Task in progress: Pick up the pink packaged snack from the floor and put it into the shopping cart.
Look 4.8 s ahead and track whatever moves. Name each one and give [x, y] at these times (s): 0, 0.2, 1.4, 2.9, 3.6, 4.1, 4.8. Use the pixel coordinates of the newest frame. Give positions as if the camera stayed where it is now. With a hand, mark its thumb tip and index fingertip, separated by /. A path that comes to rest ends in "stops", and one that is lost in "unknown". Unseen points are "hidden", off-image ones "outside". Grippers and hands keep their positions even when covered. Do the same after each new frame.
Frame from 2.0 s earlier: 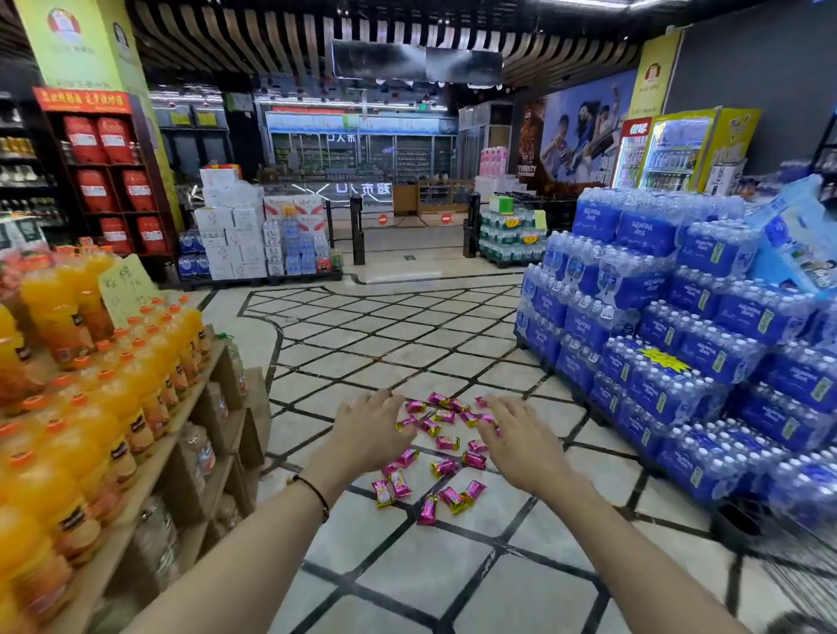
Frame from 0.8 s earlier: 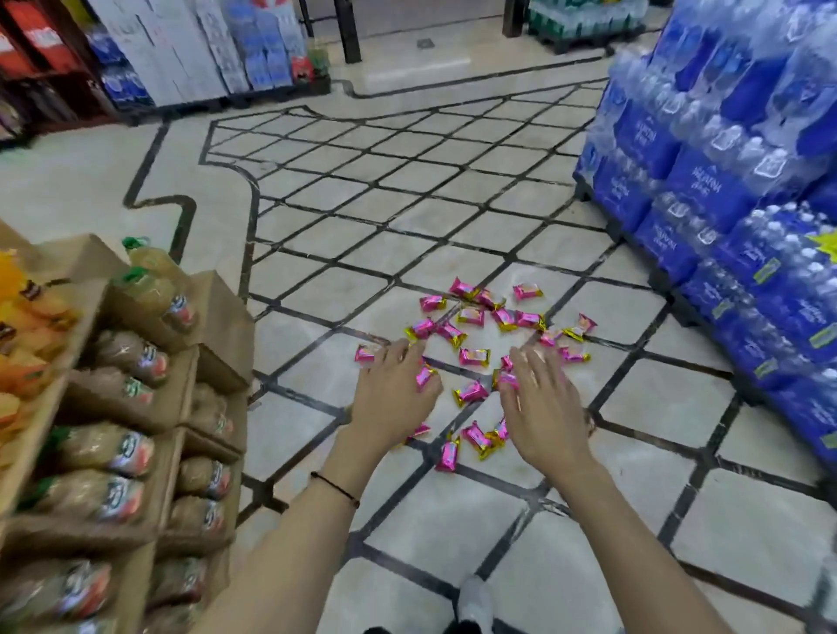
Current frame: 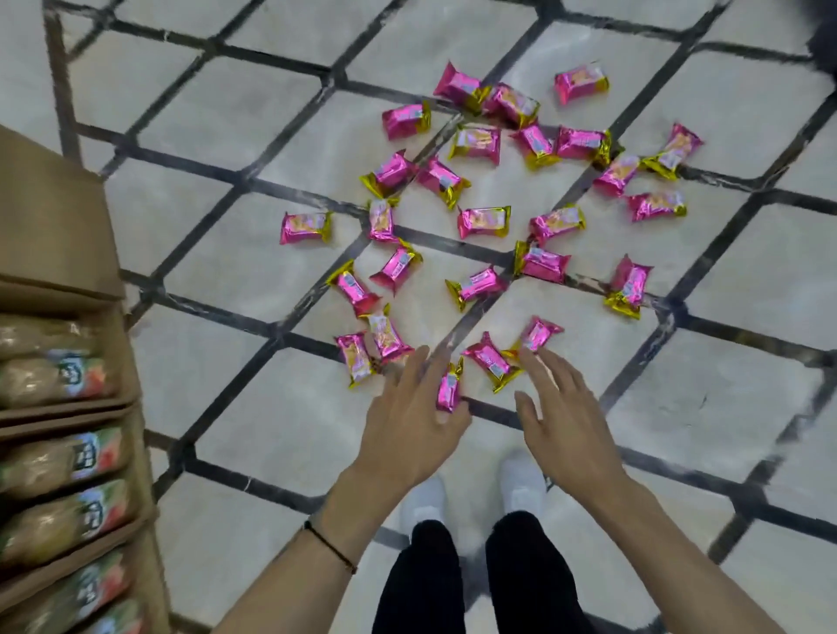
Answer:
pink and gold snack packet: [450, 388] [450, 388] [432, 351] hidden hidden hidden hidden
pink and gold snack packet: [490, 359] [490, 359] [523, 344] hidden hidden hidden hidden
left hand: [463, 398]/[447, 348] [458, 394]/[449, 360] [436, 362]/[425, 334] unknown
right hand: [523, 390]/[524, 345] [507, 390]/[500, 357] [523, 366]/[529, 315] unknown

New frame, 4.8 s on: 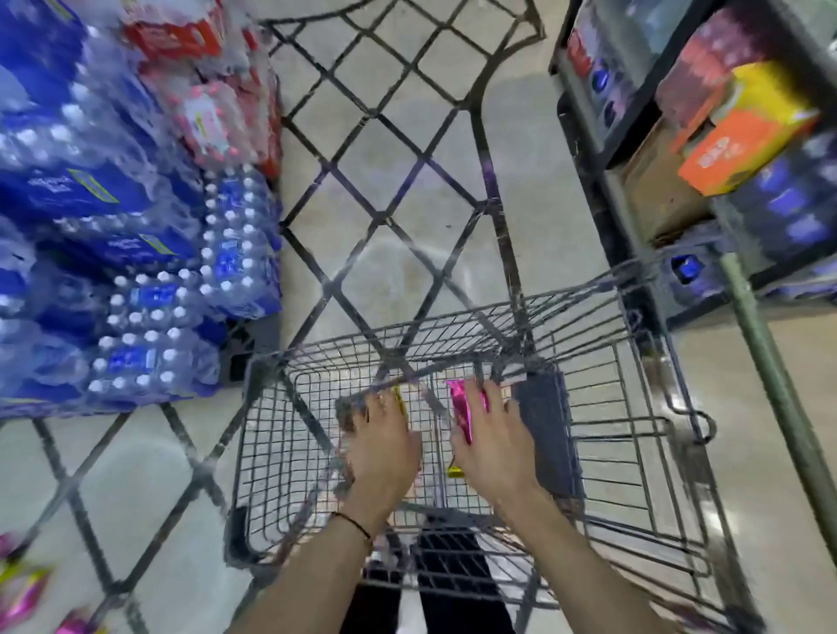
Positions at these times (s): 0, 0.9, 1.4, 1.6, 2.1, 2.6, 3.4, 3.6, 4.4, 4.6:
pink and gold snack packet: [398, 405] [412, 390] [408, 406] [408, 406] [408, 406] hidden hidden hidden hidden hidden
pink and gold snack packet: [463, 416] [451, 392] [452, 392] [452, 392] [452, 392] hidden hidden hidden hidden hidden
left hand: [411, 432]/[389, 397] [429, 405]/[415, 376] [400, 420]/[386, 392] [354, 446]/[341, 413] outside unknown
right hand: [456, 432]/[472, 388] [445, 406]/[452, 373] [447, 392]/[452, 362] [413, 384]/[412, 347] outside unknown

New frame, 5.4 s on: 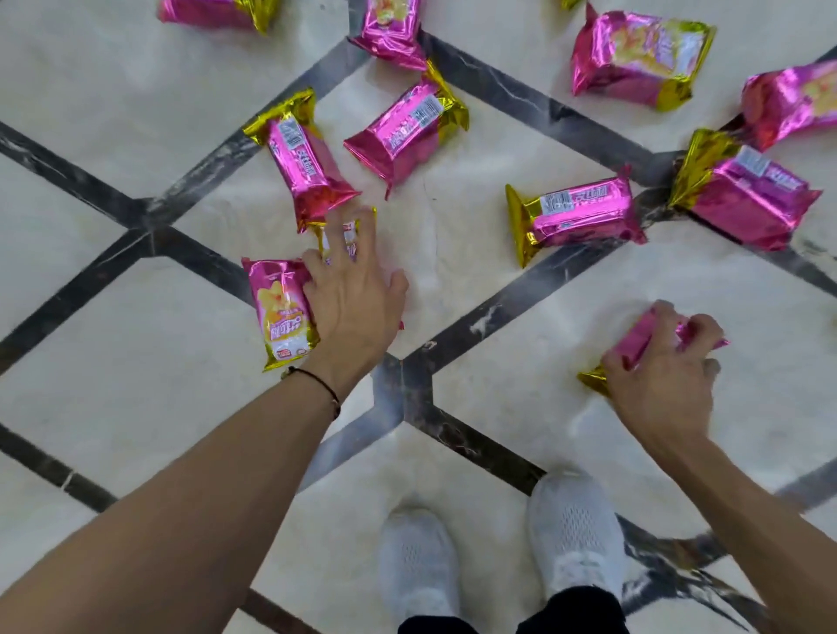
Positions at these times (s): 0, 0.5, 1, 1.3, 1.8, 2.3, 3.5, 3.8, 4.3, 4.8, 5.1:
pink and gold snack packet: [343, 251] [352, 308] hidden hidden hidden hidden hidden hidden hidden hidden hidden
pink and gold snack packet: [645, 345] [779, 349] hidden hidden hidden hidden hidden hidden hidden hidden hidden
left hand: [390, 275]/[362, 214] [390, 342]/[362, 233] unknown
right hand: [618, 355]/[658, 313] [697, 385]/[767, 249] unknown

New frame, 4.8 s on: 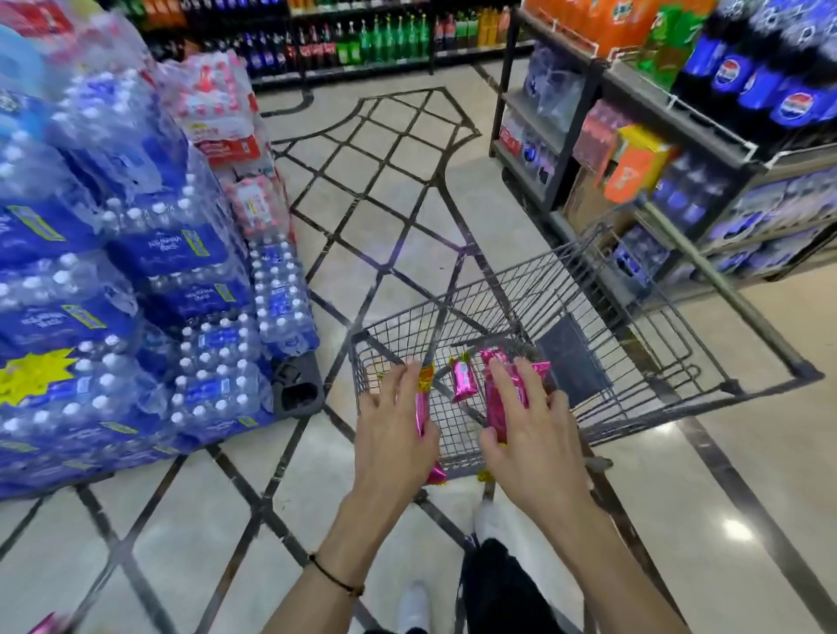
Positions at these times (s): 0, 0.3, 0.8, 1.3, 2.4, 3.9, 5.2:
pink and gold snack packet: [421, 413] [439, 363] [430, 358] [434, 367] [442, 328] hidden hidden
pink and gold snack packet: [506, 403] [502, 344] [483, 346] [479, 360] [476, 318] hidden hidden
left hand: [428, 420]/[414, 360] [443, 371]/[428, 327] [443, 369]/[430, 339] [444, 374]/[434, 351] [421, 328]/[413, 316] outside unknown
right hand: [484, 428]/[501, 360] [491, 365]/[492, 317] [479, 357]/[470, 328] [476, 372]/[469, 348] [478, 323]/[470, 303] [242, 582]/[200, 558] unknown

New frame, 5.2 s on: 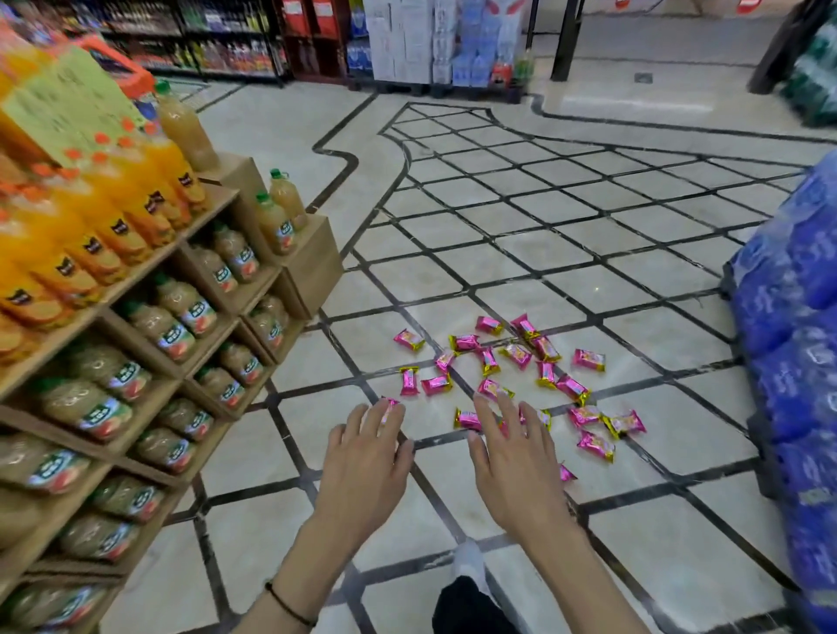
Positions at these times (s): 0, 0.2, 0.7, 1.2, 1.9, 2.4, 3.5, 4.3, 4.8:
pink and gold snack packet: [390, 405] [390, 405] [390, 405] [390, 405] [390, 405] [390, 406] [362, 236] [407, 166] [456, 164]
pink and gold snack packet: [467, 420] [467, 420] [467, 420] [467, 420] [467, 420] [458, 413] [433, 244] [494, 170] [529, 193]
left hand: [406, 444]/[400, 418] [407, 368]/[402, 349] [389, 315]/[383, 293] [393, 325]/[394, 317] [404, 412]/[397, 395] [393, 418]/[393, 400] [367, 243]/[362, 220] [411, 176]/[404, 144] [457, 175]/[464, 140]
right hand: [474, 435]/[479, 404] [471, 366]/[475, 348] [445, 293]/[450, 287] [432, 330]/[434, 322] [470, 431]/[455, 411] [457, 421]/[452, 406] [424, 242]/[435, 224] [482, 168]/[500, 144] [517, 184]/[550, 165]

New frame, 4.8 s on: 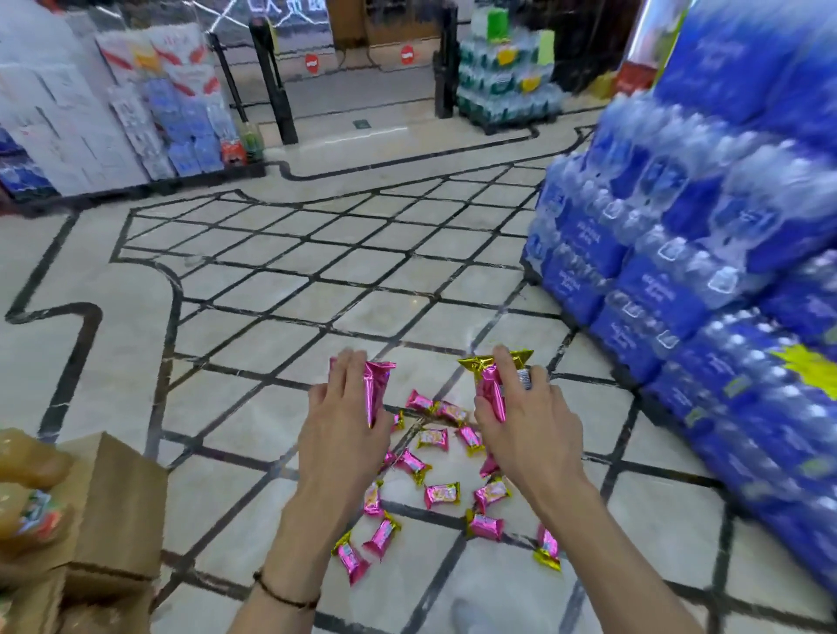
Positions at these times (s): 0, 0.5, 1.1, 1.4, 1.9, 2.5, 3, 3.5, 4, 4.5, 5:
pink and gold snack packet: [370, 392] [540, 445] outside hidden hidden hidden outside outside outside outside outside
pink and gold snack packet: [497, 388] [722, 550] hidden hidden hidden hidden hidden outside outside outside outside
left hand: [380, 406]/[358, 350] [544, 462]/[546, 391] outside unknown
right hand: [481, 390]/[502, 345] [694, 526]/[750, 490] unknown

